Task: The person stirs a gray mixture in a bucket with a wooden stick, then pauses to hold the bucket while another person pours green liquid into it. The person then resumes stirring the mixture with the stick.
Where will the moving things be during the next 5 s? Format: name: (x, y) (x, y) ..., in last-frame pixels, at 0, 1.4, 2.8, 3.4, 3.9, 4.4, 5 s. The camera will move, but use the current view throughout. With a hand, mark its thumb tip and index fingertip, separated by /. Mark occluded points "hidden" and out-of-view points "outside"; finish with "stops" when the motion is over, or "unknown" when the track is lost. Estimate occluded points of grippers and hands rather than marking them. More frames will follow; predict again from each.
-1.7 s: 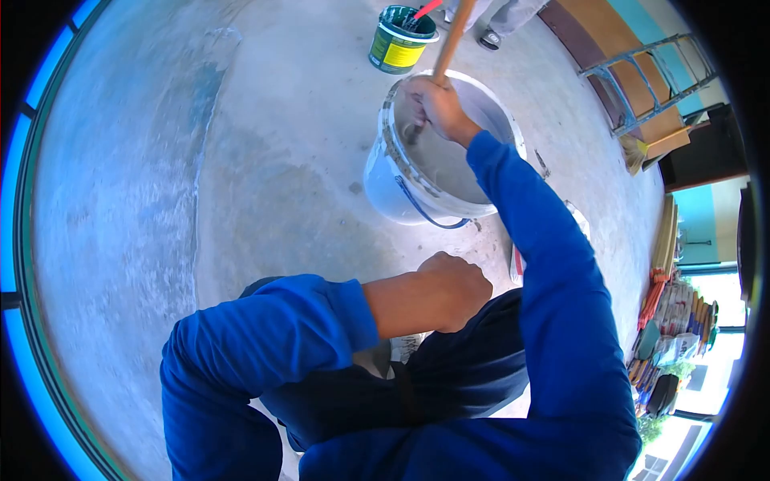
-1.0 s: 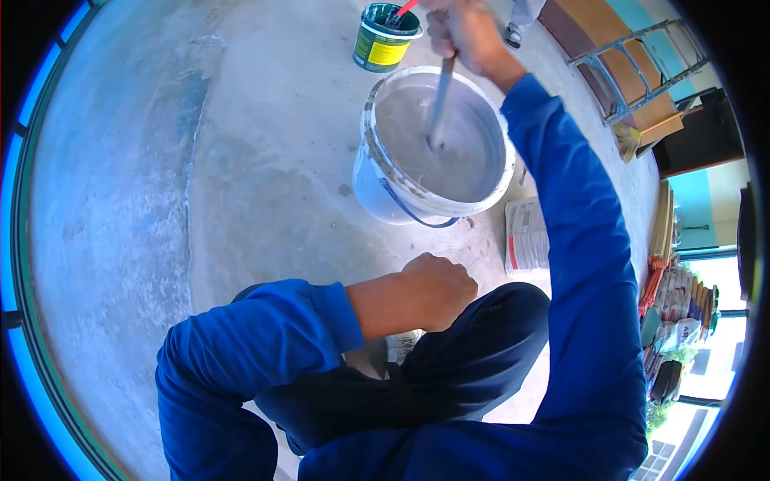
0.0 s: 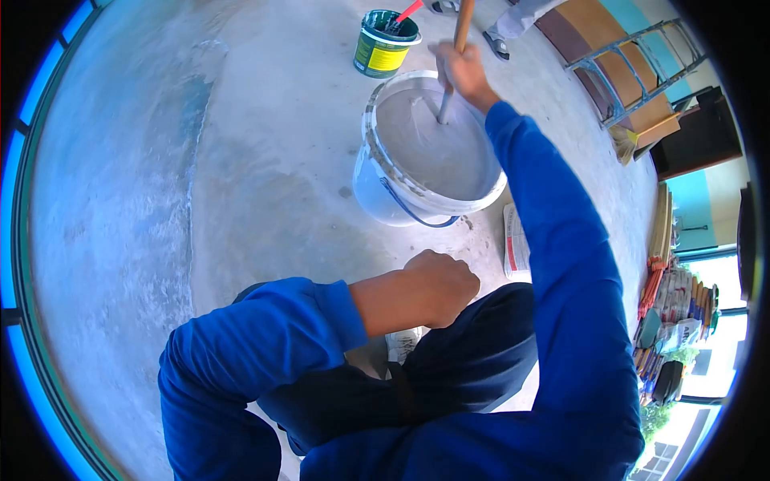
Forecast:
wooden stirring stick: (460, 46) (505, 70) (457, 38) (505, 57) (461, 45) (524, 68) (479, 71)
right hand: (432, 46)/(439, 65) (470, 74)/(483, 87) (426, 35)/(433, 54) (472, 58)/(480, 72) (440, 38)/(444, 58) (489, 64)/(505, 82) (435, 71)/(447, 89)

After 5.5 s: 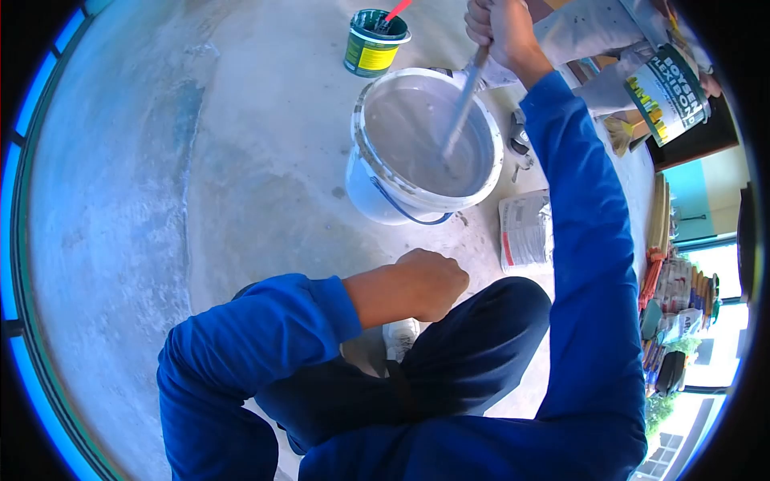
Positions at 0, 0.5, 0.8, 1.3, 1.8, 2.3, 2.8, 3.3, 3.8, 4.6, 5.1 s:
wooden stirring stick: (484, 51) (479, 73) (491, 50) (434, 60) (449, 39) (469, 71) (454, 34) (514, 50) (477, 54) (438, 32) (505, 49)
right hand: outside/(491, 8) (436, 86)/(449, 102) (466, 19)/(482, 38) (390, 68)/(405, 84) outside (424, 89)/(446, 107) (429, 24)/(430, 42) (479, 47)/(491, 63) (435, 56)/(439, 71) (410, 29)/(414, 47) (467, 47)/(483, 65)

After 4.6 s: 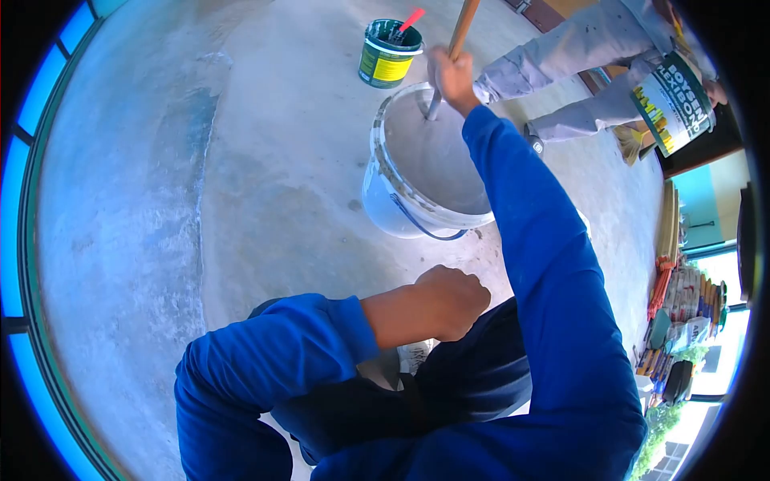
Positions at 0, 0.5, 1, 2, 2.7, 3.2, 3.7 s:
wooden stirring stick: (455, 51) (520, 69) (492, 65) (496, 76) (488, 70) (496, 87) (475, 40)
left hand: (465, 320)/(466, 301) (467, 326)/(468, 308) (464, 320)/(463, 303) (479, 292)/(480, 272) (514, 41)/(510, 64) (505, 101)/(492, 113) (492, 43)/(473, 57)
right hand: (428, 48)/(433, 65) (484, 67)/(499, 85) (445, 72)/(452, 85) (462, 97)/(470, 108) outside (648, 54)/(636, 55) (692, 95)/(680, 87)

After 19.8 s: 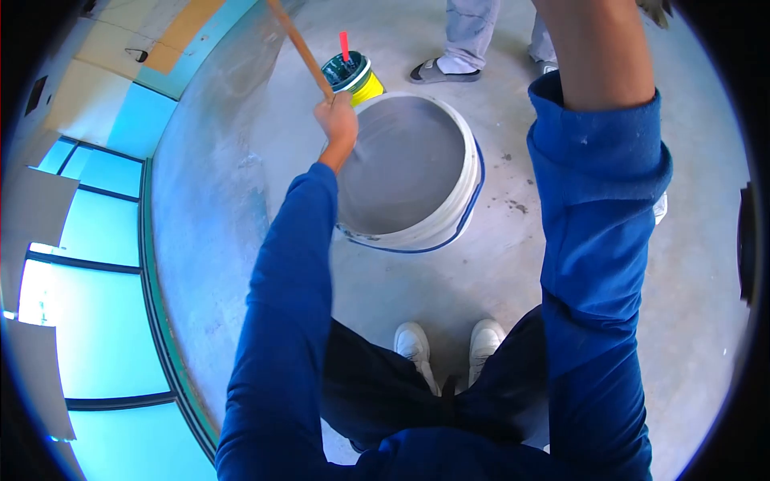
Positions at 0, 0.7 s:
wooden stirring stick: (321, 82) (335, 68)
left hand: (346, 92)/(346, 105) (353, 76)/(353, 89)

